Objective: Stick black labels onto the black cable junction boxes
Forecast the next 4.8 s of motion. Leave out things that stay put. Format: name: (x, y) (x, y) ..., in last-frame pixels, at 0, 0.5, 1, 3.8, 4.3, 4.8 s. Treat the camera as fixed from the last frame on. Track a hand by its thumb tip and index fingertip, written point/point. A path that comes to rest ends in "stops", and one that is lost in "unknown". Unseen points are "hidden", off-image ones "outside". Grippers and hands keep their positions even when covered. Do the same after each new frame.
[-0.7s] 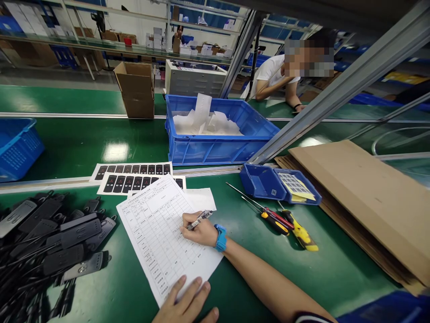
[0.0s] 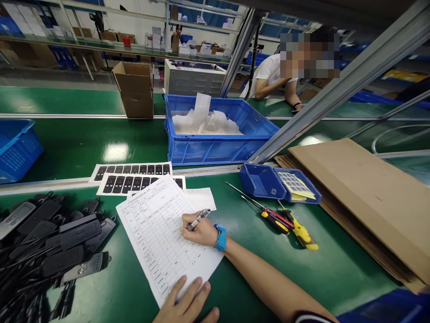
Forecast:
printed paper form: (168, 239) (168, 238) (167, 239) (128, 164) (112, 152) (113, 154)
pen: (198, 219) (202, 215) (201, 216) (140, 161) (105, 141) (219, 192)
right hand: (182, 230)/(192, 231) (186, 226)/(195, 227) (186, 226)/(194, 228) (148, 140)/(136, 141) (117, 134)/(113, 134) (226, 195)/(220, 186)

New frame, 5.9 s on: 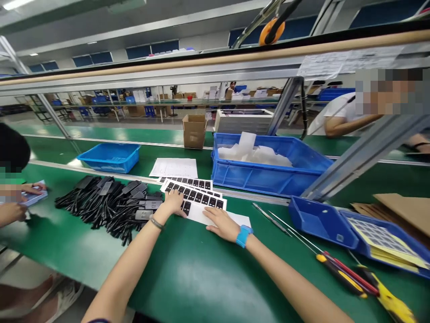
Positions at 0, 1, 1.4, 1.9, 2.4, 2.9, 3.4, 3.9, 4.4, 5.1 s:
nearly empty white label backing strip: (212, 216) (217, 231) (219, 234) (199, 211) stops
black label: (187, 207) (205, 245) (204, 242) (221, 219) (226, 224) (210, 243) (209, 246) (208, 248) (208, 248) (203, 235)
black label: hidden (195, 245) (192, 242) (177, 227) stops
black cable junction box: hidden hidden hidden (148, 205) (177, 205) (206, 250) (206, 253) (206, 255) (206, 254) (203, 239)
left hand: (186, 218)/(185, 195) (198, 237)/(197, 231) (193, 230)/(192, 224) (155, 206)/(156, 201) (193, 217)/(193, 214) (214, 257)/(209, 233) (213, 258)/(209, 234) (213, 255)/(208, 233) (212, 250)/(210, 236) (202, 236)/(204, 227)
right hand: (207, 227)/(202, 212) (202, 234)/(200, 225) (210, 228)/(210, 230) (231, 215)/(230, 218) (236, 218)/(235, 220) (214, 229)/(215, 231) (211, 231)/(213, 234) (211, 235)/(213, 236) (208, 238)/(211, 227) (206, 245)/(205, 222)

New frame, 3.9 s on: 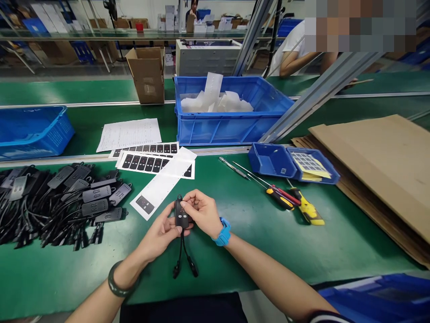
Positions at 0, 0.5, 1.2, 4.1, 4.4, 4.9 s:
black label: (181, 214) (181, 214) (176, 200) hidden (234, 180) (234, 180)
black label: (144, 205) (144, 205) (144, 205) (201, 195) (192, 200) (184, 209)
black cable junction box: (181, 215) (181, 215) (176, 203) (234, 180) stops
black cable junction box: hidden hidden hidden hidden (177, 202) (184, 210)
left hand: (184, 225)/(179, 200) (183, 221)/(181, 203) (172, 206)/(175, 194) unknown
right hand: (182, 203)/(183, 203) (179, 207)/(181, 194) (179, 212)/(174, 190) (209, 186)/(204, 184) (192, 187)/(192, 187) (184, 198)/(183, 196)

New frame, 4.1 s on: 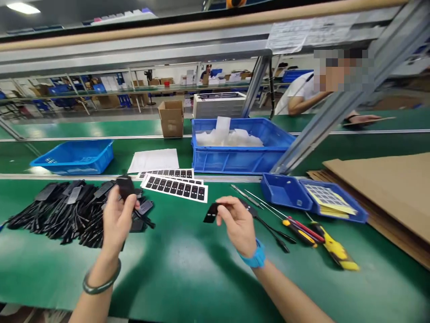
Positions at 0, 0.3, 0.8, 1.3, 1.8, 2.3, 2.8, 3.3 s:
black label: (212, 213) (204, 220) (197, 228) (198, 229) (198, 230) (196, 231) (189, 225) (202, 226)
black cable junction box: hidden (191, 222) (197, 230) (198, 230) (198, 231) (196, 233) (189, 227) (202, 226)
right hand: (218, 204)/(214, 203) (205, 207)/(205, 209) (198, 218)/(196, 216) (199, 218)/(197, 217) (199, 219)/(197, 218) (195, 223)/(197, 211) (192, 231)/(183, 217) (199, 237)/(198, 208)

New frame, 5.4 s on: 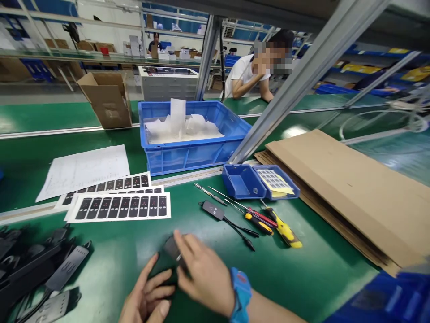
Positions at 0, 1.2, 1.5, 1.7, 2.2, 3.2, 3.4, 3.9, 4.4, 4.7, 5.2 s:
full sheet of black labels: (120, 207) (147, 252) (129, 279) (113, 301) (150, 284) (137, 298) (136, 297) (140, 302) (148, 295) (146, 296) (153, 281)
black label: (176, 252) (212, 209) (218, 202) stops
black cable junction box: (176, 252) (212, 209) (218, 202) stops
left hand: (163, 296)/(155, 258) (116, 297)/(136, 255) (79, 316)/(89, 263) outside/(29, 296) outside (175, 307)/(178, 292) (182, 295)/(183, 296) (177, 316)/(176, 295) (159, 307)/(161, 308) (157, 297)/(158, 305) (135, 294)/(137, 301)
right hand: (180, 265)/(172, 232) (179, 226)/(174, 225) (204, 257)/(193, 249) (219, 266)/(206, 256) unknown

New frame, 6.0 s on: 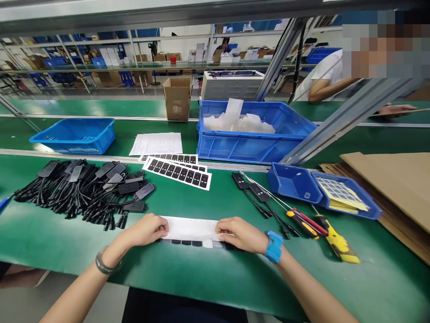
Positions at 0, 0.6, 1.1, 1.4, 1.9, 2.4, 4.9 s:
full sheet of black labels: (191, 231) (191, 223) (197, 226) (202, 232) (198, 231) (191, 236) (188, 197)
left hand: (163, 232)/(166, 238) (164, 222)/(162, 223) (171, 225)/(168, 226) (172, 231)/(169, 232) (164, 231)/(163, 236) (151, 225)/(150, 223) (164, 195)/(165, 188)
right hand: (219, 234)/(222, 239) (225, 225)/(225, 230) (226, 228)/(226, 232) (232, 227)/(236, 236) (244, 218)/(244, 217) (246, 226)/(246, 228) unknown

